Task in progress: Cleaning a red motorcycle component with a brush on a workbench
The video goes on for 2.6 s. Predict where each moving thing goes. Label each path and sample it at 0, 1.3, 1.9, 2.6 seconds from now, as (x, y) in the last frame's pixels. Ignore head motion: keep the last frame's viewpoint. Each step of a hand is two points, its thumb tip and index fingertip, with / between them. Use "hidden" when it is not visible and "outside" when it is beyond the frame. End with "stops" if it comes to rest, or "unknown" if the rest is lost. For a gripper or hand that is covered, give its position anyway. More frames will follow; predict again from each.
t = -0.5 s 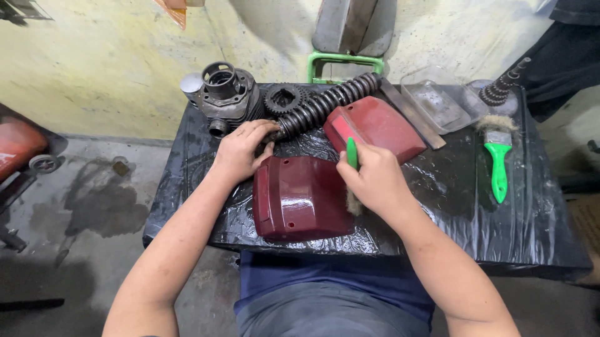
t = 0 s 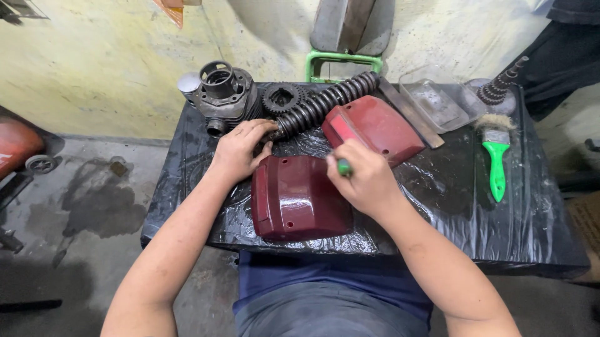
green-handled paintbrush: (344, 172) (357, 172) (355, 162) (328, 144)
right hand: (325, 158)/(334, 164) (355, 149)/(357, 171) (358, 138)/(365, 161) (335, 152)/(327, 147)

